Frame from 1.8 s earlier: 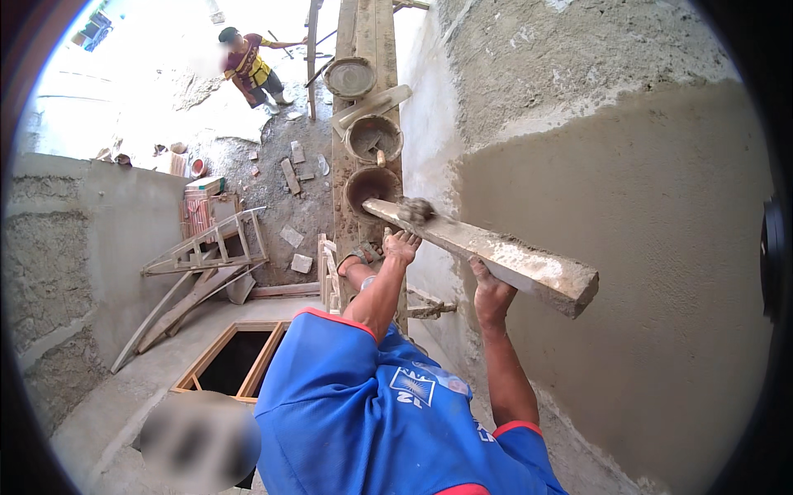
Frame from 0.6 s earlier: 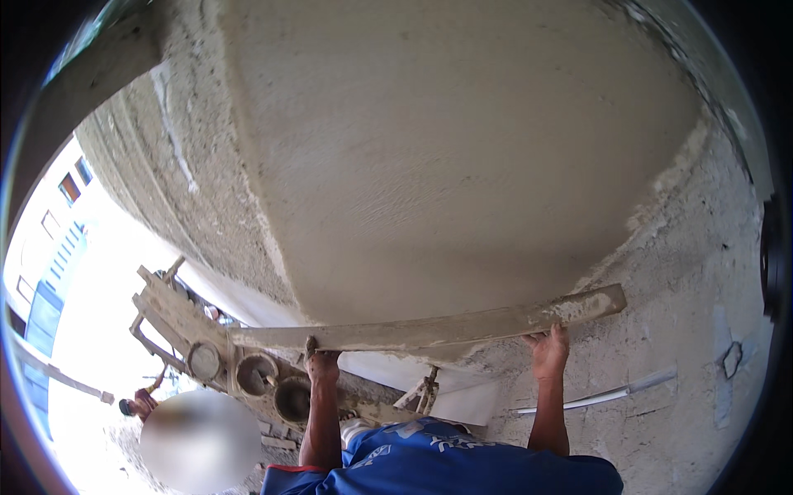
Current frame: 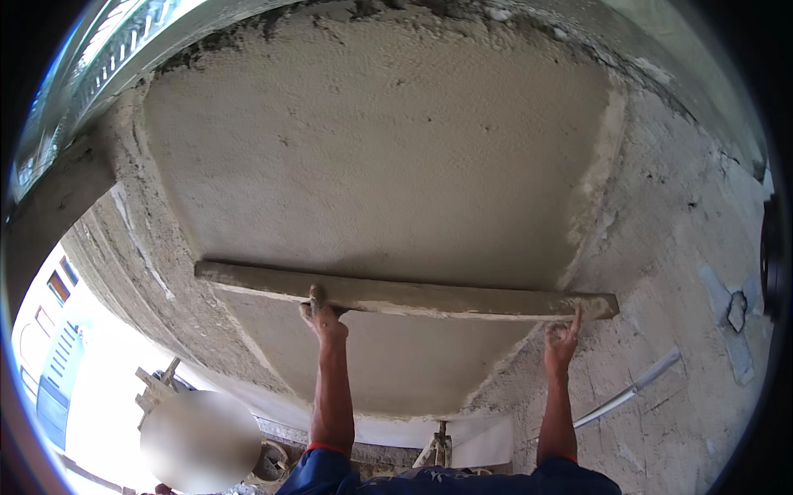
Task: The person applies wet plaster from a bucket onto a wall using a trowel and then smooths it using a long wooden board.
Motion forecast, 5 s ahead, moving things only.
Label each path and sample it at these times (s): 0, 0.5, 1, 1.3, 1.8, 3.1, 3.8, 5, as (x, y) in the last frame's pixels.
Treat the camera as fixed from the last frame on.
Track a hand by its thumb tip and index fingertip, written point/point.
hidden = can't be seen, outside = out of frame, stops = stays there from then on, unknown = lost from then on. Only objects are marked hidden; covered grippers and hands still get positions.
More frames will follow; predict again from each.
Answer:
long wooden screed board: (411, 299) (376, 201) (407, 45) (424, 17) (438, 78) (452, 70) (442, 40) (376, 321)
left hand: (313, 289)/(316, 290) (244, 177)/(264, 176) (187, 52)/(200, 61) (214, 38)/(224, 45) (213, 81)/(228, 94) (210, 96)/(221, 99) (207, 67)/(217, 70) (286, 310)/(290, 311)
right hand: (555, 322)/(581, 305) (577, 259)/(590, 235) (571, 111)/(588, 78) (614, 88)/(627, 60) (612, 142)/(620, 111) (609, 117)/(620, 88) (612, 97)/(623, 68) (526, 344)/(526, 332)

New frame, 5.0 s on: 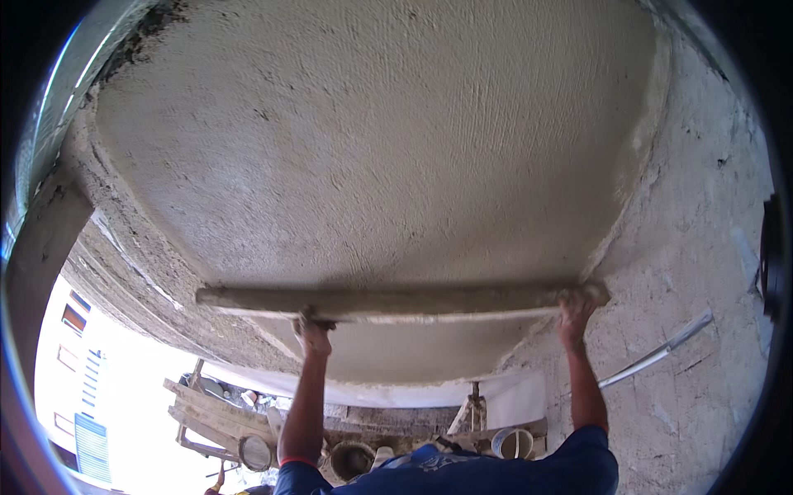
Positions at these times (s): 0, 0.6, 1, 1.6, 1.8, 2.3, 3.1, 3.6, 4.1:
long wooden screed board: (406, 304) (313, 116) outside (381, 264) (403, 312) (400, 355) (399, 59) (424, 136) outside
left hand: (306, 308)/(311, 306) (154, 128)/(178, 124) (118, 59)/(139, 66) (264, 263)/(274, 262) (310, 312)/(316, 315) (322, 356)/(328, 355) (163, 119)/(177, 118) (192, 154)/(209, 155) (166, 39)/(180, 43)
right hand: (564, 310)/(563, 297) (601, 173)/(609, 139) (616, 30)/outside (599, 252)/(595, 231) (572, 307)/(563, 290) (506, 357)/(498, 348) (639, 104)/(644, 71) (624, 164)/(626, 130) (666, 54)/(670, 22)

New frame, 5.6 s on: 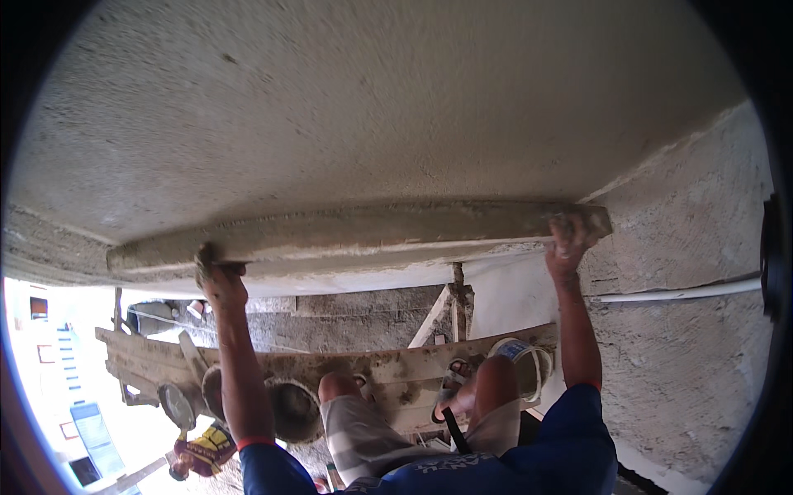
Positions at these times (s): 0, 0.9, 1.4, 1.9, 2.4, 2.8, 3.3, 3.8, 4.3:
long wooden screed board: (365, 231) (340, 259) (342, 275) (391, 272) (340, 270) (338, 242) (295, 250) (334, 62) (271, 27)
left hand: (199, 247)/(215, 243) (265, 262)/(274, 266) (277, 277)/(284, 276) (349, 273)/(358, 270) (279, 271)/(289, 268) (268, 250)/(283, 248) (184, 261)/(199, 255) (87, 126)/(124, 124) (47, 203)/(67, 186)
right hand: (558, 235)/(552, 219) (514, 245)/(508, 246) (451, 262)/(447, 261) (523, 258)/(514, 259) (477, 258)/(470, 254) (574, 232)/(563, 226) (490, 231)/(497, 229) (742, 158)/(725, 151) (715, 70)/(697, 115)

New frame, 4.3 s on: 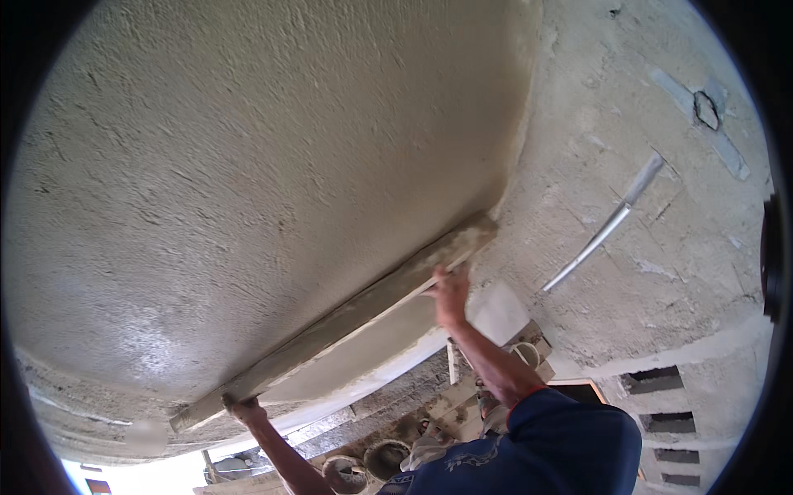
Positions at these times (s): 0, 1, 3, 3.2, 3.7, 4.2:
long wooden screed board: (344, 322) (292, 244) hidden hidden hidden outside
left hand: (220, 396)/(223, 385) (135, 374)/(143, 356) unknown
right hand: (441, 263)/(460, 251) (473, 121)/(494, 128) unknown

